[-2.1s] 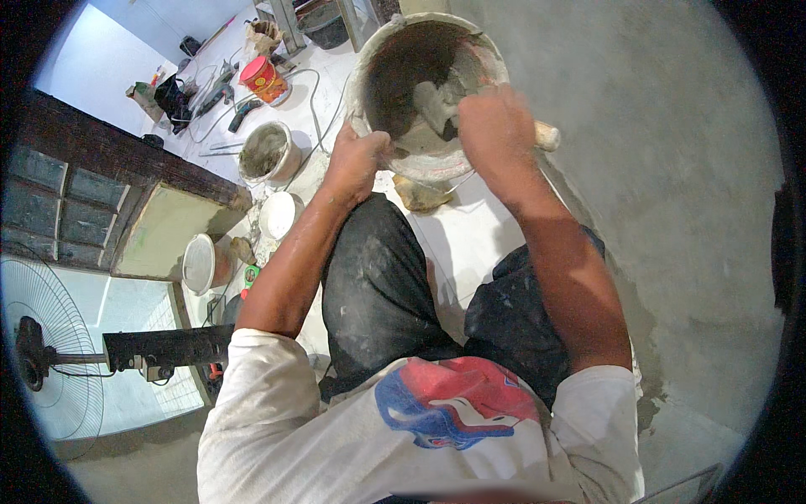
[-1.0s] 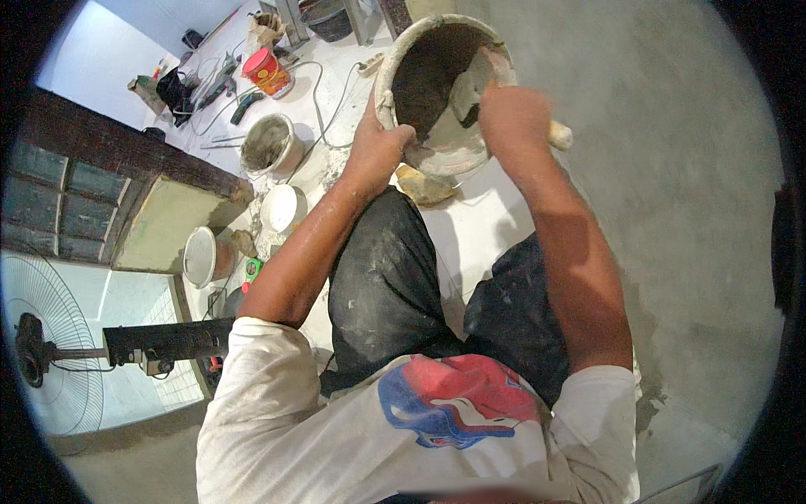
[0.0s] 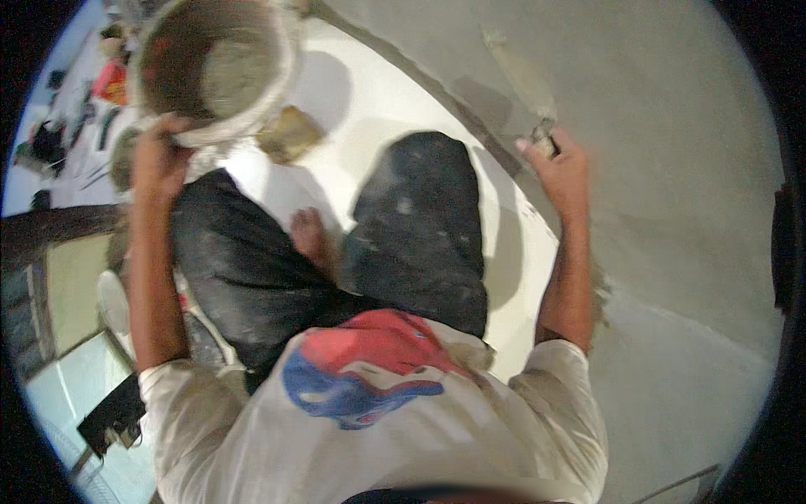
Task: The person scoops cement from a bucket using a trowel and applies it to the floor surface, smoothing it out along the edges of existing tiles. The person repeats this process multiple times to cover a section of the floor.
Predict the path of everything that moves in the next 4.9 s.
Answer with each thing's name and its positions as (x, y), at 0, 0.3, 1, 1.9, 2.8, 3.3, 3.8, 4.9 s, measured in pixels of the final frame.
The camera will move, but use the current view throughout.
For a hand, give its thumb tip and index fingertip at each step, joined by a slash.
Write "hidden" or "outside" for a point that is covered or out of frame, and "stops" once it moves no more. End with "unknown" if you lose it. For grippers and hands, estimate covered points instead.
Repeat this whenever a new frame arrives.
cement-coated bucket with wire handle: (217, 63) (197, 67) (182, 74) (175, 65) (185, 61) stops
wooden-handled trowel: (534, 98) (530, 183) (526, 189) (523, 190) (552, 204) (516, 194) (535, 193) (546, 211)
left hand: (179, 121)/(181, 118) (151, 120)/(154, 119) (135, 120)/(137, 118) (134, 121)/(132, 122) (142, 116)/(143, 115) (144, 116)/(147, 109) (138, 117)/(138, 115) (144, 118)/(143, 114)
right hand: (525, 145)/(536, 140) (524, 206)/(535, 199) (526, 212)/(533, 212) (520, 210)/(527, 210) (550, 220)/(557, 219) (514, 214)/(520, 214) (526, 208)/(534, 211) (542, 227)/(548, 225)

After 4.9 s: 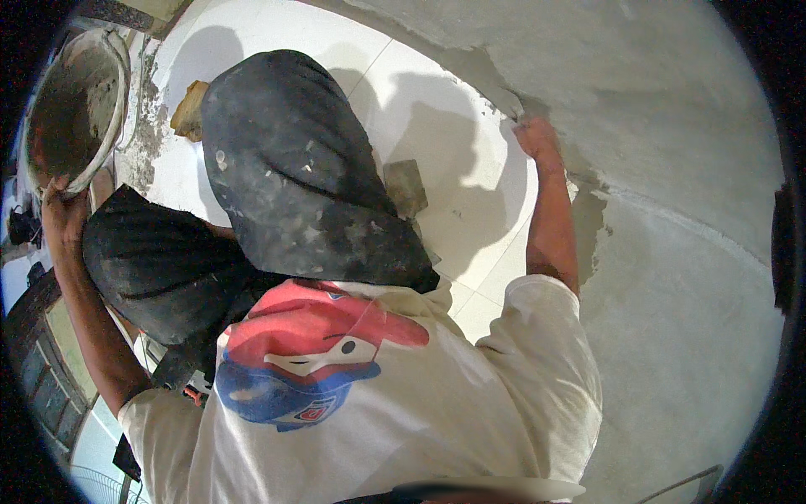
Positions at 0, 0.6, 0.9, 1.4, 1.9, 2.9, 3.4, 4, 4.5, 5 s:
cement-coated bucket with wire handle: (78, 111) (82, 105) (79, 105) (76, 112) (76, 111) (102, 72) (113, 92) (141, 95) stops
wooden-handled trowel: (513, 108) (509, 104) (473, 91) (528, 130) (524, 112) outside (116, 63) (173, 75) (155, 89) (156, 90)
left hand: (64, 179)/(62, 177) (64, 172)/(62, 172) (66, 172)/(66, 169) (62, 178)/(61, 177) (65, 184)/(65, 178) (90, 141)/(87, 125) (98, 142)/(88, 116) (108, 138)/(102, 104) (107, 139)/(107, 109) (106, 136)/(97, 99)
right hand: (511, 128)/(519, 125) (511, 119)/(515, 117) (488, 113)/(490, 113) (521, 149)/(529, 145) (514, 127)/(523, 127) (413, 13)/outside (130, 49)/(134, 42) (182, 57)/(193, 50) (163, 74)/(166, 68) (163, 79)/(165, 72)

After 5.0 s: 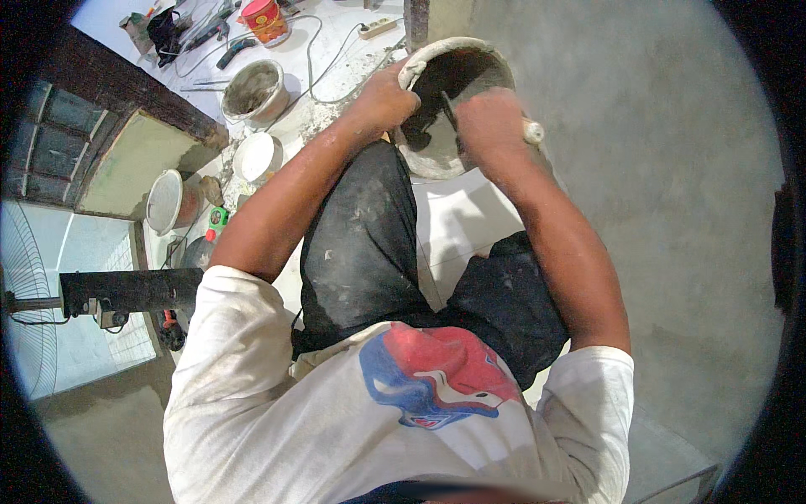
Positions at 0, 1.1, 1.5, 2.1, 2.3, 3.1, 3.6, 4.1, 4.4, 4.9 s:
cement-coated bucket with wire handle: (453, 110) (445, 111) (442, 111) (432, 83) (430, 82) (433, 79) (445, 90) (452, 88) (427, 67) (391, 73)
wooden-handled trowel: (458, 121) (467, 121) (463, 126) (485, 107) (494, 95) (480, 82) (480, 91) (468, 76) (506, 77) (601, 257)
left hand: (410, 101)/(421, 68) (400, 105)/(412, 71) (398, 102)/(409, 70) (386, 98)/(388, 73) (388, 96)/(388, 76) (389, 97)/(391, 74) (404, 98)/(408, 71) (406, 100)/(409, 78) (387, 89)/(385, 84) (335, 93)/(343, 85)
right hand: (472, 123)/(474, 119) (488, 127)/(489, 123) (494, 136)/(492, 130) (519, 140)/(524, 129) (520, 139)/(530, 135) (501, 127)/(508, 138) (495, 127)/(501, 130) (492, 101)/(493, 102) (530, 117)/(541, 113) (590, 271)/(598, 274)

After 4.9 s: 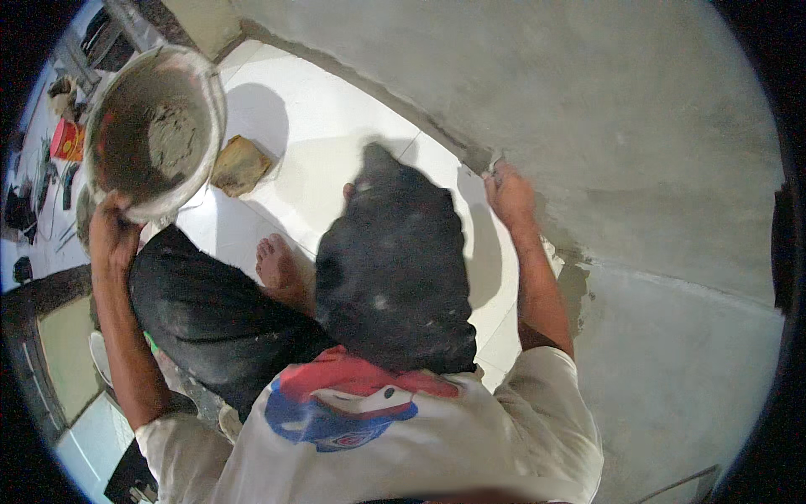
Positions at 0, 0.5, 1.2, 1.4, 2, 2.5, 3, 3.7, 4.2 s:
cement-coated bucket with wire handle: (156, 134) (139, 149) (132, 157) (139, 145) (137, 153) (135, 158) (138, 157) (138, 145) (139, 144)
wooden-handled trowel: (489, 154) (473, 159) (493, 175) (482, 168) (475, 163) (465, 154) (485, 153) (488, 169) (472, 162)
left hand: (123, 200)/(127, 183) (107, 215)/(108, 206) (97, 218)/(99, 204) (103, 207)/(105, 193) (100, 210)/(104, 198) (99, 215)/(103, 204) (103, 213)/(104, 207) (104, 211)/(108, 198) (101, 213)/(107, 200)
right hand: (484, 176)/(495, 172) (473, 177)/(480, 176) (498, 197)/(504, 196) (483, 189)/(492, 188) (475, 184)/(484, 185) (467, 178)/(476, 177) (485, 171)/(493, 169) (491, 193)/(500, 193) (471, 180)/(481, 182)

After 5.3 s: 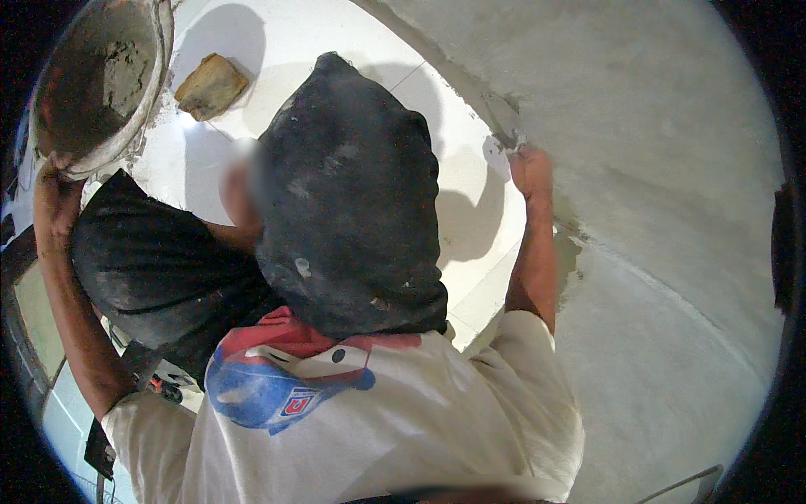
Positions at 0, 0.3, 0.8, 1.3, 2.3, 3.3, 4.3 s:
cement-coated bucket with wire handle: (103, 82) (105, 78) (108, 78) (111, 76) (101, 81) (95, 78) (108, 52)
wooden-handled trowel: (511, 131) (496, 105) (491, 101) (507, 111) (498, 135) (492, 137) (130, 14)
left hand: (64, 151)/(68, 147) (66, 147)/(74, 133) (72, 144)/(75, 134) (70, 143)/(77, 129) (64, 155)/(65, 150) (58, 150)/(56, 153) (85, 129)/(81, 94)
right hand: (505, 150)/(516, 149) (491, 124)/(501, 127) (488, 122)/(498, 125) (494, 130)/(502, 129) (493, 156)/(500, 157) (486, 152)/(494, 152) (162, 2)/outside

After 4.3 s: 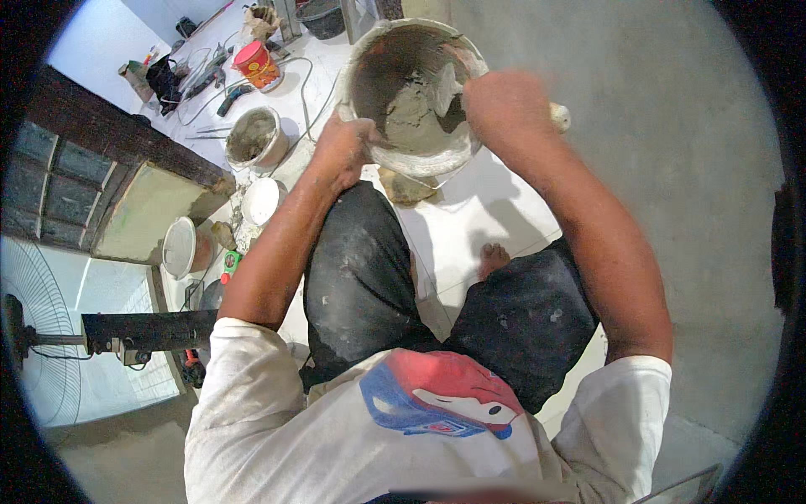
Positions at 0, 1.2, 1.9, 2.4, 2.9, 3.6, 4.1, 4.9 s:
cement-coated bucket with wire handle: (414, 98) (429, 91) (424, 100) (370, 99) (336, 93) (342, 88) (327, 81) (328, 82)
wooden-handled trowel: (460, 93) (454, 99) (476, 89) (634, 287) (598, 284) (592, 287) (597, 282) (606, 259)
left hand: (374, 130)/(372, 105) (387, 129)/(386, 100) (377, 130)/(379, 117) (317, 126)/(323, 121) (283, 116)/(287, 110) (286, 119)/(296, 109) (271, 118)/(275, 111) (268, 118)/(270, 114)
right hand: (486, 107)/(487, 105) (469, 110)/(470, 109) (514, 128)/(522, 119) (622, 299)/(631, 294) (594, 300)/(600, 304) (586, 304)/(593, 305) (588, 299)/(593, 304) (596, 271)/(601, 277)

